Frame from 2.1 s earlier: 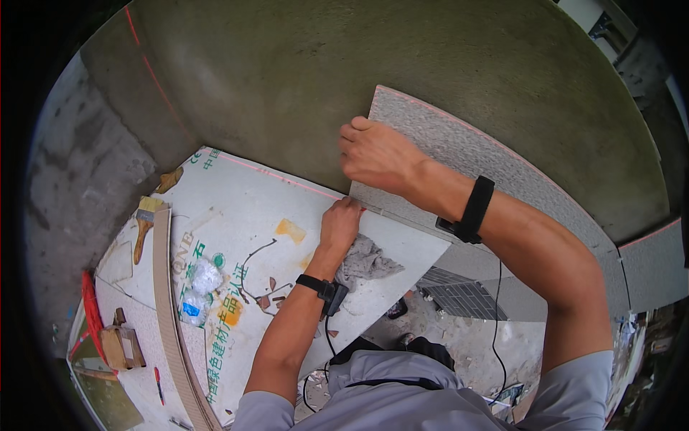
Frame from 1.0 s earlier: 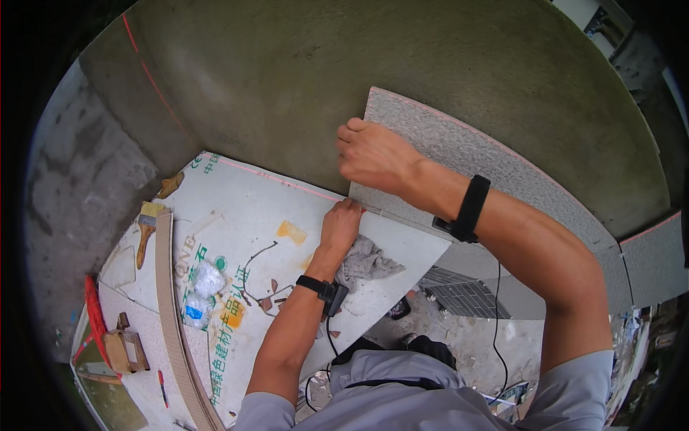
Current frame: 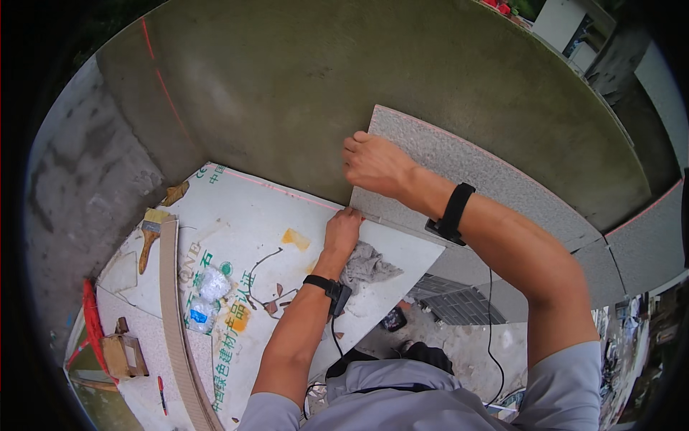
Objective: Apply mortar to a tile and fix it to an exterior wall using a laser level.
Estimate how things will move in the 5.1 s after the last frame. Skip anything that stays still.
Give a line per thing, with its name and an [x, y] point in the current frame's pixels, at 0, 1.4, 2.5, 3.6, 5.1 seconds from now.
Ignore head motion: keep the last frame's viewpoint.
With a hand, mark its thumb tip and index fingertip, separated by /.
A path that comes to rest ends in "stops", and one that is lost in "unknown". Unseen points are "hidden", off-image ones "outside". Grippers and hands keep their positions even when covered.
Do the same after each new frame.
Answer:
large grey textured tile: [479, 190] [446, 202] [457, 205] [465, 220] [455, 214]
left hand: [360, 221]/[355, 221] [344, 223]/[338, 216] [315, 192]/[314, 191] [330, 206]/[320, 202] [346, 218]/[333, 214]
right hand: [364, 174]/[365, 172] [476, 341]/[480, 333] [488, 251]/[485, 236] [463, 233]/[461, 221] [428, 244]/[426, 237]

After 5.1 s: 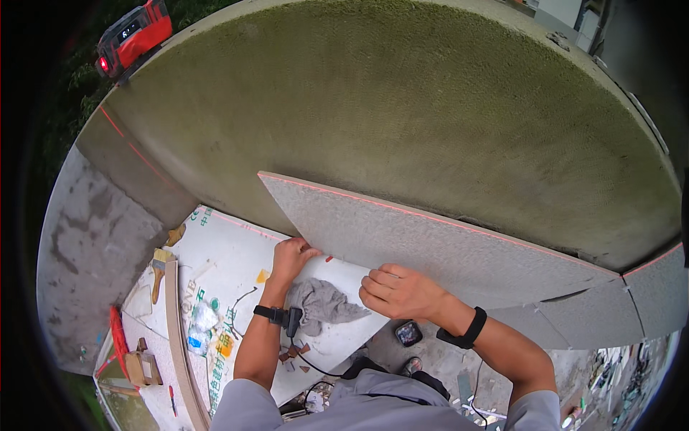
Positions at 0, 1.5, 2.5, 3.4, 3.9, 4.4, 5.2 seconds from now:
large grey textured tile: [431, 248] [425, 247] [437, 252] [450, 268] [454, 266] [472, 256] [472, 256]
left hand: [319, 253]/[308, 250] [309, 252]/[304, 243] [288, 231]/[286, 235] [292, 213]/[259, 208] [303, 218]/[265, 214] [451, 177]/[374, 110] [449, 424]/[451, 417]
right hand: [379, 294]/[373, 287] [405, 310]/[399, 301] [457, 284]/[463, 285] [524, 286]/[509, 294] [530, 279]/[514, 286] [496, 347]/[495, 348] outside

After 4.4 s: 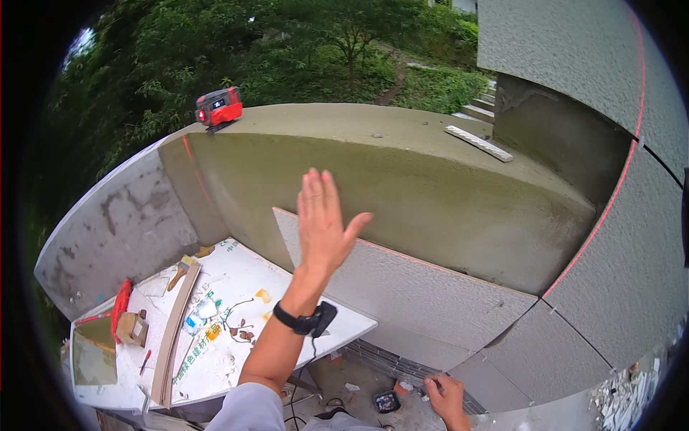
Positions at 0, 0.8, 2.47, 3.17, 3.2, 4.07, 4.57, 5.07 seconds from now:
left hand: [365, 218]/[321, 179] outside outside outside outside outside unknown
right hand: [429, 379]/[431, 382] outside unknown

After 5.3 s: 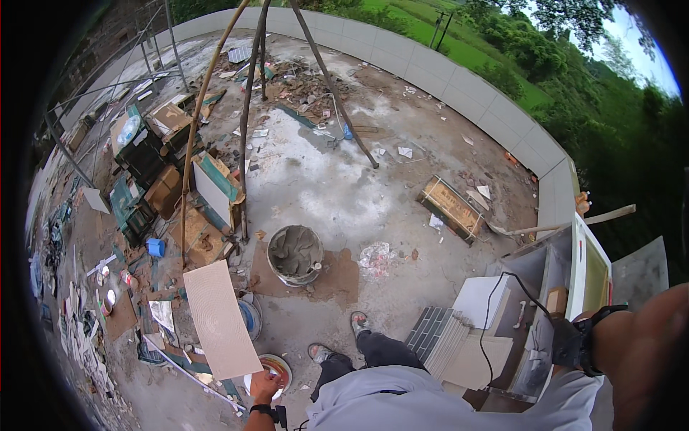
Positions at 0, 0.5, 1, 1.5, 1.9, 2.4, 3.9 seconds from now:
left hand: [279, 376]/[279, 380] [281, 350]/[282, 353] [307, 310]/[306, 315] [332, 229]/[327, 234] [333, 171]/[328, 177] [352, 129]/[348, 136] [358, 6]/[356, 8]

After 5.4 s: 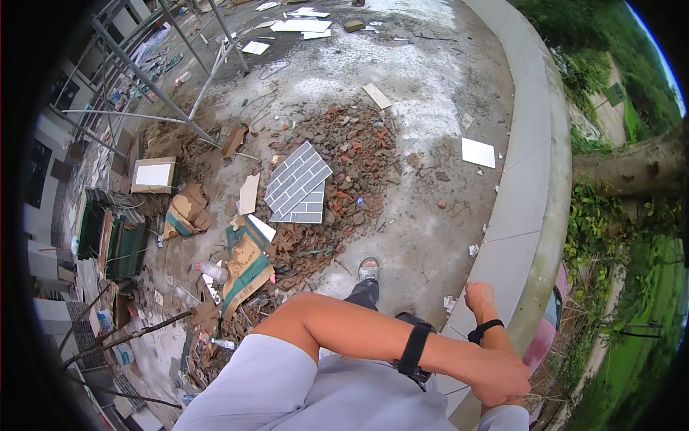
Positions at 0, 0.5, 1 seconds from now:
left hand: [497, 397]/[509, 392] [446, 154]/[442, 149] [448, 79]/[447, 80]
right hand: [468, 295]/[471, 292] [495, 74]/[483, 68] [453, 5]/[424, 7]

